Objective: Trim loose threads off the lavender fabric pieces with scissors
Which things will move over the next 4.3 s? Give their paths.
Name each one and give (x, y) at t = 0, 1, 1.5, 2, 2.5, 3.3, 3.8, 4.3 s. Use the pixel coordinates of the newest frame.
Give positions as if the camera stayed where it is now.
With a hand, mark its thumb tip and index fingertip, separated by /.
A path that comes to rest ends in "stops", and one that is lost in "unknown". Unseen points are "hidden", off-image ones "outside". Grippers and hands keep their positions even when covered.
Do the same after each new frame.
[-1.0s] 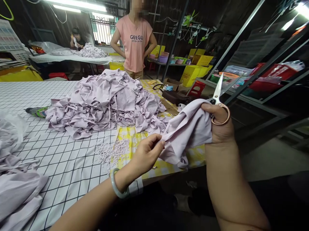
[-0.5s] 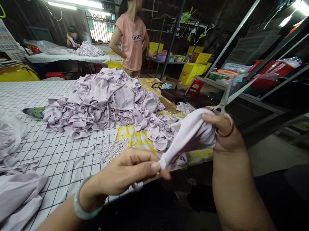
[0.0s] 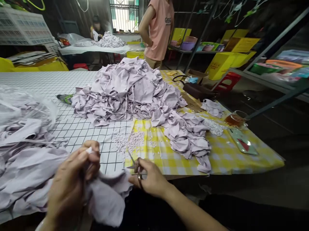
metal scissors with copper handles: (136, 167) (142, 155) (145, 155) (149, 163) (174, 120) (177, 136) (149, 134) (149, 145)
lavender fabric piece: (106, 196) (114, 170) (118, 168) (121, 172) (152, 119) (165, 109) (165, 109) (168, 118)
left hand: (93, 154)/(98, 164) (131, 148)/(135, 156) (136, 149)/(139, 157) (120, 154)/(125, 165) unknown
right hand: (125, 181)/(135, 173) (132, 164)/(148, 164) (135, 162)/(154, 165) (135, 173)/(137, 166) (160, 119)/(156, 123) (175, 135)/(178, 139) (172, 134)/(165, 133) (176, 123)/(173, 124)

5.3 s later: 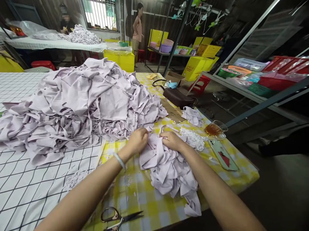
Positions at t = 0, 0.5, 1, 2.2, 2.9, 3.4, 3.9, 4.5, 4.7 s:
lavender fabric piece: hidden (164, 149) (160, 151) (197, 180) (177, 172) (196, 179) (193, 160) (200, 163) (201, 163)
small heap of lavender fabric pieces: (169, 168) (173, 170) (176, 175) (176, 165) stops
left hand: (148, 137)/(151, 140) (145, 151)/(143, 153) (156, 159)/(154, 165) (162, 204)/(167, 206) (144, 144)/(144, 150) (180, 176)/(186, 191) (198, 189)/(195, 184) (194, 199)/(194, 196) (196, 196)/(196, 192)
right hand: (162, 139)/(162, 143) (181, 143)/(176, 145) (156, 141)/(153, 143) (217, 163)/(226, 168) (209, 173)/(212, 170) (213, 161)/(213, 161) (214, 140)/(207, 139) (221, 130)/(211, 133) (227, 134)/(214, 136)

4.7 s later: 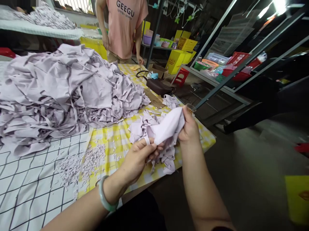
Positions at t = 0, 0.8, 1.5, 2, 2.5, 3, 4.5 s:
metal scissors with copper handles: (113, 187) (113, 187) (113, 187) (113, 187) (113, 187) (113, 187) (126, 183)
lavender fabric piece: hidden hidden (152, 104) (187, 73) (141, 176) (113, 165) (123, 173)
right hand: (184, 105)/(179, 109) (132, 136)/(129, 136) (158, 89)/(159, 89) unknown

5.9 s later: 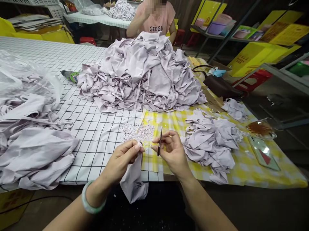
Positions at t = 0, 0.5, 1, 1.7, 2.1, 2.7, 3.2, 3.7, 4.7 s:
metal scissors with copper handles: (160, 142) (146, 146) (148, 145) (157, 138) (146, 152) (151, 151) (152, 151) (157, 151) (131, 157)
lavender fabric piece: (134, 180) (132, 179) (132, 172) (135, 170) (132, 174) (135, 172) (138, 173) (140, 173) (106, 172)
left hand: (140, 144)/(143, 152) (137, 149)/(139, 159) (130, 138)/(136, 146) (138, 137)/(146, 143) (135, 136)/(141, 143) (137, 140)/(142, 148) (140, 142)/(145, 149) (147, 142)/(153, 148) (102, 154)/(95, 167)
right hand: (152, 146)/(163, 137) (138, 154)/(140, 141) (139, 151)/(148, 141) (147, 148)/(148, 140) (132, 157)/(137, 152) (141, 158)/(158, 159) (141, 156)/(158, 159) (147, 151)/(164, 159) (117, 170)/(125, 161)

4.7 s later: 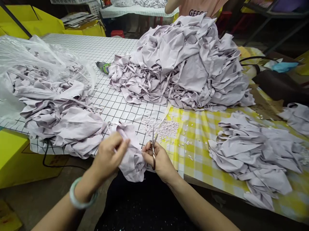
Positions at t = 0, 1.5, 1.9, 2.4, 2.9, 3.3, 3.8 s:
metal scissors with copper handles: (153, 148) (137, 151) (148, 140) (160, 148) (170, 146) stops
lavender fabric piece: (130, 154) (127, 153) (132, 146) (142, 148) (144, 134) (147, 132) (147, 131)
left hand: (129, 137)/(122, 148) (129, 149)/(126, 145) (134, 152)/(134, 162) (146, 128)/(149, 138) (161, 134)/(166, 143) (163, 135)/(168, 142) (165, 138)/(168, 146)
right hand: (140, 155)/(147, 149) (129, 158)/(135, 151) (139, 145)/(146, 139) (146, 149)/(152, 146) (159, 152)/(175, 157) (160, 151)/(176, 158) (162, 149)/(175, 160)

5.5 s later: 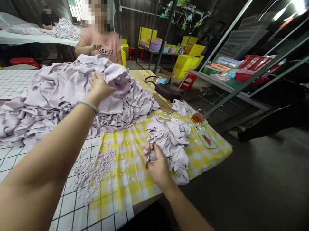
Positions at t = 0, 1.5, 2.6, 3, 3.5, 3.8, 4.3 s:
metal scissors with copper handles: (149, 153) (205, 98) (114, 191) (112, 191) (93, 209) (104, 201) (106, 191)
lavender fabric piece: (115, 77) (118, 86) stops
lavender fabric piece: hidden (179, 110) outside outside outside outside outside
left hand: (120, 84)/(113, 71) (149, 104)/(152, 117) outside/(93, 229) outside outside (73, 208)/(83, 214) (87, 193)/(92, 200)
right hand: (145, 152)/(146, 149) (182, 95)/(192, 96) (95, 218)/(98, 205) (92, 199)/(99, 197) outside/(81, 228) outside/(100, 206) (93, 216)/(115, 201)

